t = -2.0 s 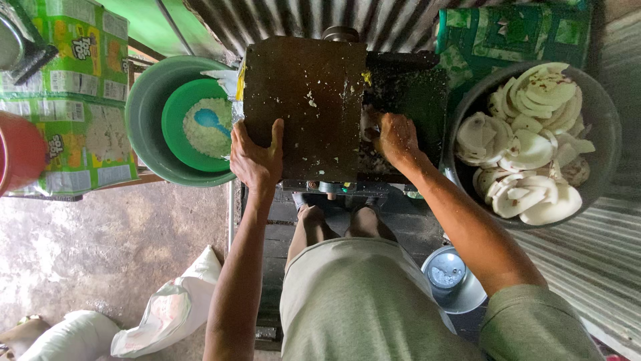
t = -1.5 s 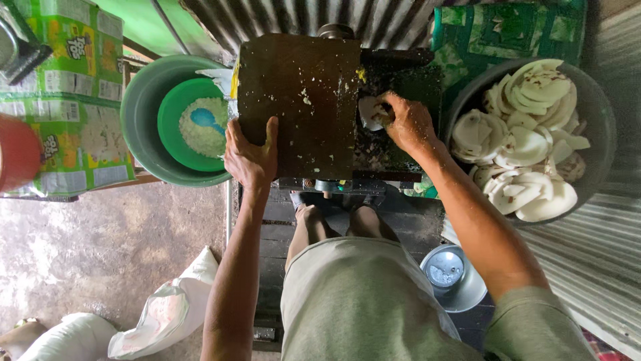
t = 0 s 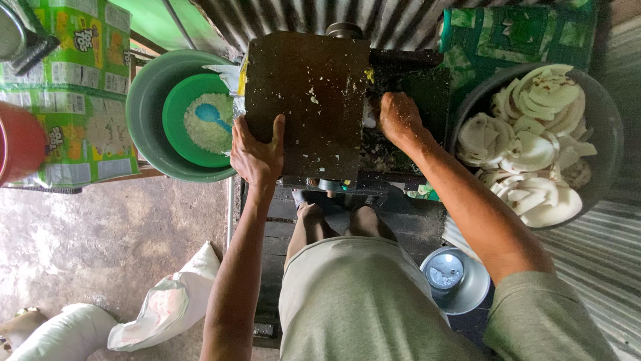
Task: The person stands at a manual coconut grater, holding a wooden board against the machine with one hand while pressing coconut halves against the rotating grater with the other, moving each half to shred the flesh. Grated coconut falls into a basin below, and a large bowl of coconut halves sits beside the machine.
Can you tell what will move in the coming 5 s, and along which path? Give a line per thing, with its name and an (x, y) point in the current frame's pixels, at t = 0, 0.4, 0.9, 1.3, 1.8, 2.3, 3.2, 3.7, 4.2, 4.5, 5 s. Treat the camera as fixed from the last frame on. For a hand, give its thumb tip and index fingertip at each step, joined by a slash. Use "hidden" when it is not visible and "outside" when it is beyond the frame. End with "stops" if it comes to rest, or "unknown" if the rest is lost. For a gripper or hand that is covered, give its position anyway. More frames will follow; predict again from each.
left hand: (283, 117)/(246, 117) (281, 115)/(244, 115) (280, 116)/(243, 114) (279, 117)/(244, 119) (280, 118)/(244, 118) (279, 116)/(244, 117) (278, 115)/(243, 115) (280, 117)/(243, 116) (278, 114)/(243, 117) (271, 114)/(239, 117) (260, 114)/(231, 117)
right hand: (383, 106)/(385, 112) (374, 115)/(374, 104) (380, 117)/(374, 109) (387, 116)/(383, 114) (385, 109)/(384, 109) (379, 107)/(382, 111) (381, 119)/(365, 110) (382, 108)/(378, 103) (376, 99)/(373, 103) (373, 98)/(373, 101) (464, 106)/(461, 97)

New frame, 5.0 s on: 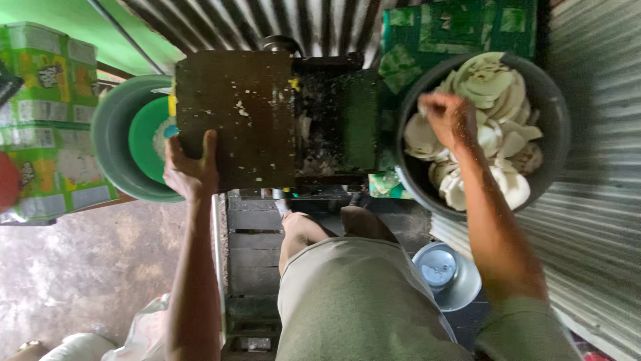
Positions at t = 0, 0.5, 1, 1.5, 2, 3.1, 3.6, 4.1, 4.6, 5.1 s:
white coconut flesh piece: (423, 133) (424, 129) (405, 117) (333, 131) (322, 131) (319, 128) stops
left hand: (214, 132)/(187, 137) (208, 132)/(182, 142) (219, 130)/(193, 141) (230, 129)/(201, 136) (233, 131)/(204, 137) (233, 131)/(204, 139) (233, 131)/(202, 139) (232, 131)/(204, 140) (233, 131)/(202, 139) (233, 130)/(200, 134)
right hand: (420, 103)/(417, 94) (406, 152)/(409, 145) (444, 119)/(432, 95) (354, 139)/(350, 104) (348, 139)/(343, 110) (339, 135)/(337, 106) (344, 141)/(333, 109) (348, 139)/(346, 127) (344, 130)/(338, 114) (338, 137)/(341, 119)

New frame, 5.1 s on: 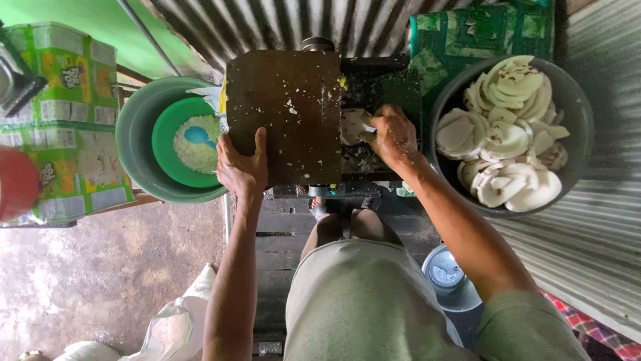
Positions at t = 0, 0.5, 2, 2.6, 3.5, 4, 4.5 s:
right hand: (363, 138)/(365, 120) (374, 132)/(366, 121) (364, 128)/(364, 117) (371, 123)/(360, 119) (369, 125)/(360, 118) (358, 127)/(358, 118) (359, 128)/(356, 121)

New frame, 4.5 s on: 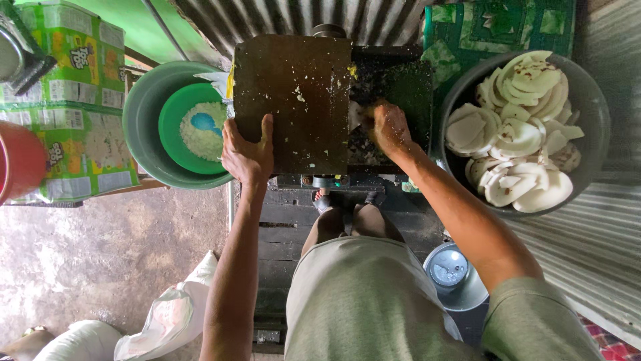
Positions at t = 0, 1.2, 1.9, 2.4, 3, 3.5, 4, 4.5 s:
left hand: (271, 117)/(239, 125) (267, 119)/(235, 124) stops
right hand: (366, 120)/(363, 113) (370, 124)/(356, 116) (370, 113)/(366, 119) (367, 95)/(371, 109) (362, 106)/(361, 110) (442, 111)/(443, 102) (437, 131)/(453, 109) (478, 118)/(473, 110)

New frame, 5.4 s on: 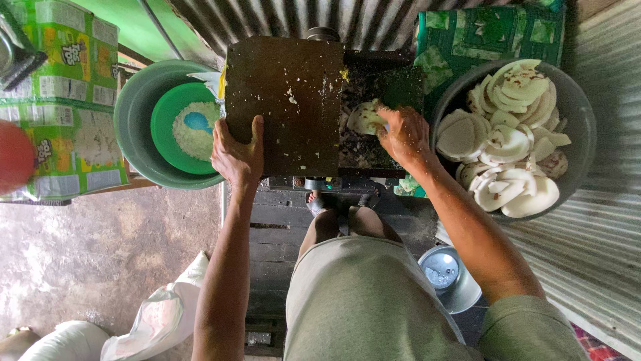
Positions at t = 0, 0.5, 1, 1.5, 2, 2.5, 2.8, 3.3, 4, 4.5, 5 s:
right hand: (377, 128)/(378, 111) (372, 129)/(376, 110) (370, 129)/(378, 117) (373, 132)/(375, 121) (375, 132)/(375, 122) (371, 131)/(369, 120) (374, 125)/(370, 122) (371, 131)/(372, 115) (373, 118)/(374, 122) (371, 114)/(369, 116) (374, 122)/(363, 114)

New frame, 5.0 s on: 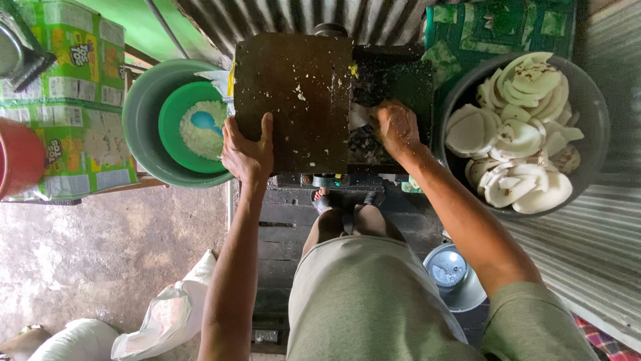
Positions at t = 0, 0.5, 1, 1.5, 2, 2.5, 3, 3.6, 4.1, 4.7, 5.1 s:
white coconut flesh piece: (361, 116) (358, 116) (356, 114) (354, 111) (352, 111) (396, 103) hidden hidden hidden hidden hidden
white coconut flesh piece: (466, 131) (466, 131) (466, 131) (466, 131) (466, 131) (466, 131) (457, 128) (462, 105) (377, 112) (369, 102) (369, 104)
left hand: (271, 114)/(239, 122) (270, 115)/(238, 120) (269, 115)/(238, 122) (266, 114)/(235, 119) (266, 115)/(232, 118) (262, 117)/(231, 122) (250, 117)/(223, 126) (251, 116)/(223, 125) (267, 115)/(239, 121) stops
right hand: (381, 119)/(370, 111) (379, 118)/(365, 107) (370, 113)/(365, 107) (366, 104)/(363, 103) (363, 102)/(360, 105) (405, 105)/(396, 96) (430, 151)/(442, 134) (494, 95)/(487, 88) (388, 119)/(390, 97) (381, 111)/(384, 92) (375, 113)/(380, 95)

